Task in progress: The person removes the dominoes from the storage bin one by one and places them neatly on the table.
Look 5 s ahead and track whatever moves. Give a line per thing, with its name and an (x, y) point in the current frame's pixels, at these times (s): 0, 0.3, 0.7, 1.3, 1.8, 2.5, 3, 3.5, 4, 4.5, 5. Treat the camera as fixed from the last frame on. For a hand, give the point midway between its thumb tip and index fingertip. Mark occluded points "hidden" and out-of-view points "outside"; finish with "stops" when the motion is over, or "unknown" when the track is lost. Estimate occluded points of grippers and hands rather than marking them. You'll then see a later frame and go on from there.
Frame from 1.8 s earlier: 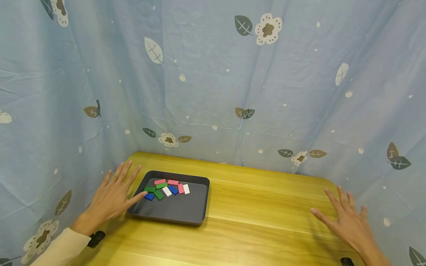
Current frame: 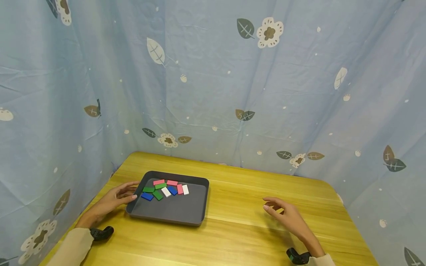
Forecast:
right hand: (261, 203) (252, 201) (237, 196) (211, 190) (192, 190) (177, 191) (173, 190) (173, 188) (179, 189) (180, 190) (179, 184)

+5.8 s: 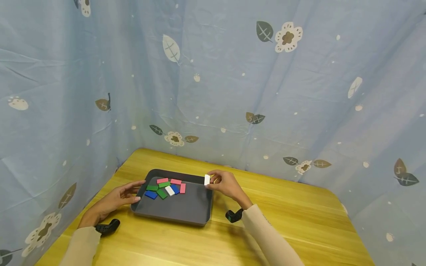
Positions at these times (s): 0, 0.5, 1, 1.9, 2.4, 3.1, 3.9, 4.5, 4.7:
white domino: (207, 180) (224, 182) (238, 190) (245, 196) stops
right hand: (204, 181) (221, 184) (236, 191) (242, 197) (242, 197) (228, 184) (194, 181) (181, 184) (179, 187)

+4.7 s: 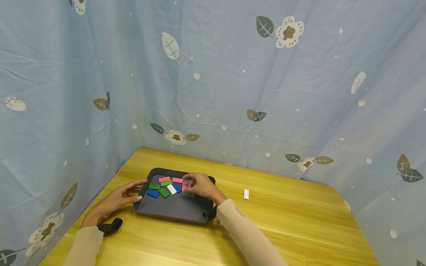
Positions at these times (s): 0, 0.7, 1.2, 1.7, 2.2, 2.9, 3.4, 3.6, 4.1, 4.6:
pink domino: (184, 187) (184, 187) (184, 187) (185, 184) (195, 178) (222, 179) (241, 184) (245, 186) (254, 191) (256, 194)
right hand: (181, 185) (180, 187) (182, 187) (182, 185) (192, 179) (220, 181) (239, 185) (243, 187) (252, 192) (254, 194)

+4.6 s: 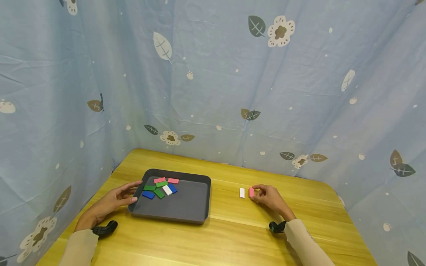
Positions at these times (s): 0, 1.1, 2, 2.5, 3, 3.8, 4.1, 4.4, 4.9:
right hand: (250, 193) (239, 181) (195, 174) (180, 178) (170, 181) (168, 187) (168, 189) (170, 191) (170, 193)

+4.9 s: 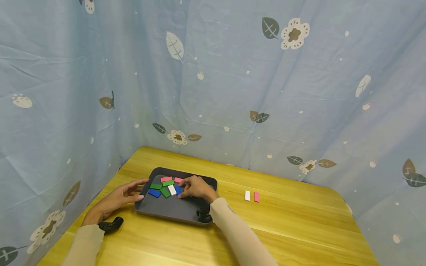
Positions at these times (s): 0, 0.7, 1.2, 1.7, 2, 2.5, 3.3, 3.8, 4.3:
blue domino: (178, 190) (188, 183) (205, 181) (223, 181) (233, 182) (251, 188) (267, 199) stops
right hand: (176, 193) (184, 184) (201, 183) (221, 182) (230, 184) (248, 190) (264, 200) (264, 199) (258, 188)

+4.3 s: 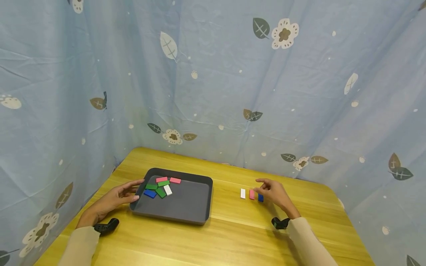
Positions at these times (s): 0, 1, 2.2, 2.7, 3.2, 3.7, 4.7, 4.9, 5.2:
pink domino: (175, 180) (175, 180) (175, 180) (174, 185) (174, 185) (174, 188) (193, 178) (199, 177) (207, 176)
right hand: (253, 185) (202, 175) (173, 185) (175, 189) (172, 186) (172, 189) (190, 179) (196, 178) (205, 177)

